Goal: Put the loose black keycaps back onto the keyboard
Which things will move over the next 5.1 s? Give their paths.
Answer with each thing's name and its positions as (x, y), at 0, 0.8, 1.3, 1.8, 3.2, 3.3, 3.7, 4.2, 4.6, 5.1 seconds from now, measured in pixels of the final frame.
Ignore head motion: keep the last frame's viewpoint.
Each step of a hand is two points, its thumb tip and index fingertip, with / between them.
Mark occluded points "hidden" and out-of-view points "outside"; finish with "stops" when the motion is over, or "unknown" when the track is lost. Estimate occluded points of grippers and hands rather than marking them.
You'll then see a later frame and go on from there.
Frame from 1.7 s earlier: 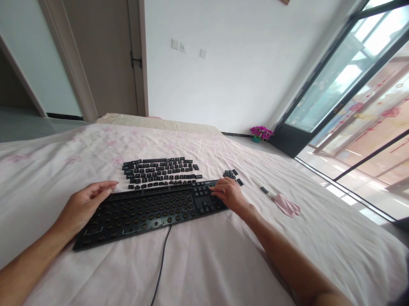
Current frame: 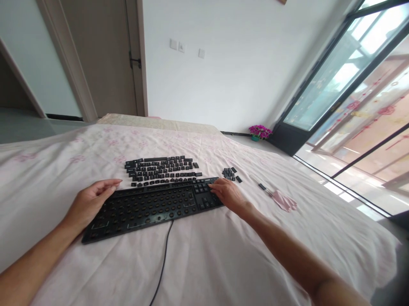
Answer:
small black keycap: hidden hidden hidden hidden hidden hidden hidden (226, 169) (215, 169) (214, 171)
right hand: (213, 189)/(209, 188) (213, 188)/(210, 187) (214, 192)/(209, 188) (221, 194)/(209, 188) (222, 195)/(209, 192) (225, 192)/(212, 188) (234, 165)/(232, 164) (227, 168)/(227, 167) (217, 168)/(215, 168) (215, 169)/(215, 169)

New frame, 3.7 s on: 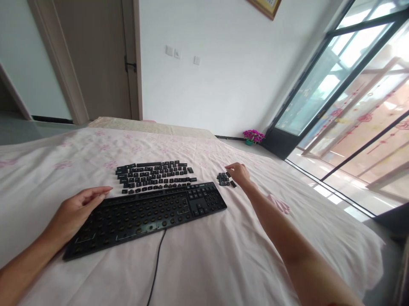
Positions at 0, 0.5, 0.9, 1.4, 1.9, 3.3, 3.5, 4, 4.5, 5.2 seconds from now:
small black keycap: hidden (220, 174) (209, 174) (209, 175) (212, 190) (210, 192) hidden hidden hidden hidden
right hand: (229, 170)/(226, 168) (221, 172)/(221, 172) (212, 172)/(210, 172) (210, 174)/(209, 174) (212, 190)/(211, 189) (215, 200)/(205, 195) (223, 186)/(212, 182) (224, 170)/(224, 171) stops

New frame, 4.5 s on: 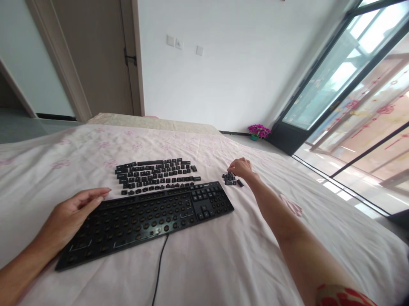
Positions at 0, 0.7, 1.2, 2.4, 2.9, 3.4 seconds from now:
small black keycap: (229, 172) (230, 171) (215, 174) (223, 193) stops
right hand: (229, 170)/(230, 170) (230, 170)/(229, 169) (216, 171)/(215, 172) (223, 194)/(222, 191) (220, 194)/(218, 192) (220, 194)/(218, 194)

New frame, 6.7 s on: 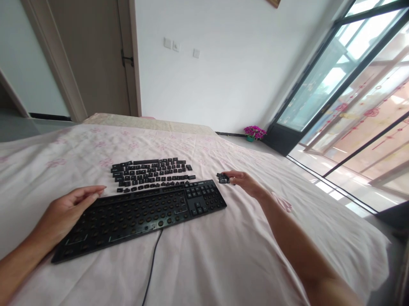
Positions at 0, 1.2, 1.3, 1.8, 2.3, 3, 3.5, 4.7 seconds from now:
long black keycap: (226, 176) (217, 191) (217, 191) (218, 192) (216, 191) hidden hidden hidden
right hand: (229, 180)/(223, 174) (217, 196)/(213, 190) (217, 195)/(214, 190) (217, 195)/(216, 192) (222, 198)/(214, 189) (235, 195)/(221, 182) (222, 171)/(220, 171) (213, 173)/(212, 172)

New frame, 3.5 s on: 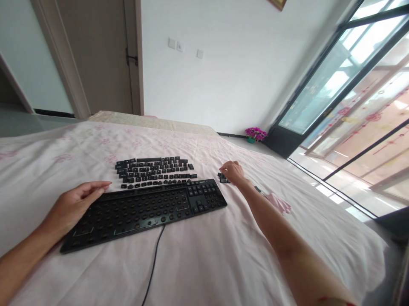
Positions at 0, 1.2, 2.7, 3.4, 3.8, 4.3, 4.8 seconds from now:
small black keycap: (220, 173) (214, 174) (210, 186) (208, 194) stops
right hand: (223, 171)/(221, 171) (214, 173)/(213, 171) (211, 187)/(209, 186) (209, 196)/(208, 194) (208, 196)/(208, 198) (211, 198)/(207, 197) (213, 203)/(205, 201)

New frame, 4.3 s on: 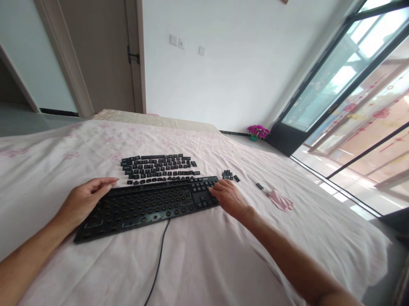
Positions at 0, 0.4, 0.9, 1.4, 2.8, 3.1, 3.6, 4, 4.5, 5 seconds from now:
small black keycap: hidden hidden (227, 172) (225, 170) (217, 188) (215, 189) (214, 188) (215, 189) hidden hidden
right hand: (214, 194)/(210, 193) (216, 199)/(209, 197) (233, 168)/(229, 167) (226, 169)/(226, 169) (218, 188)/(216, 185) (216, 191)/(213, 189) (219, 194)/(212, 190) (220, 199)/(211, 193) (233, 166)/(231, 165) (228, 169)/(228, 169)

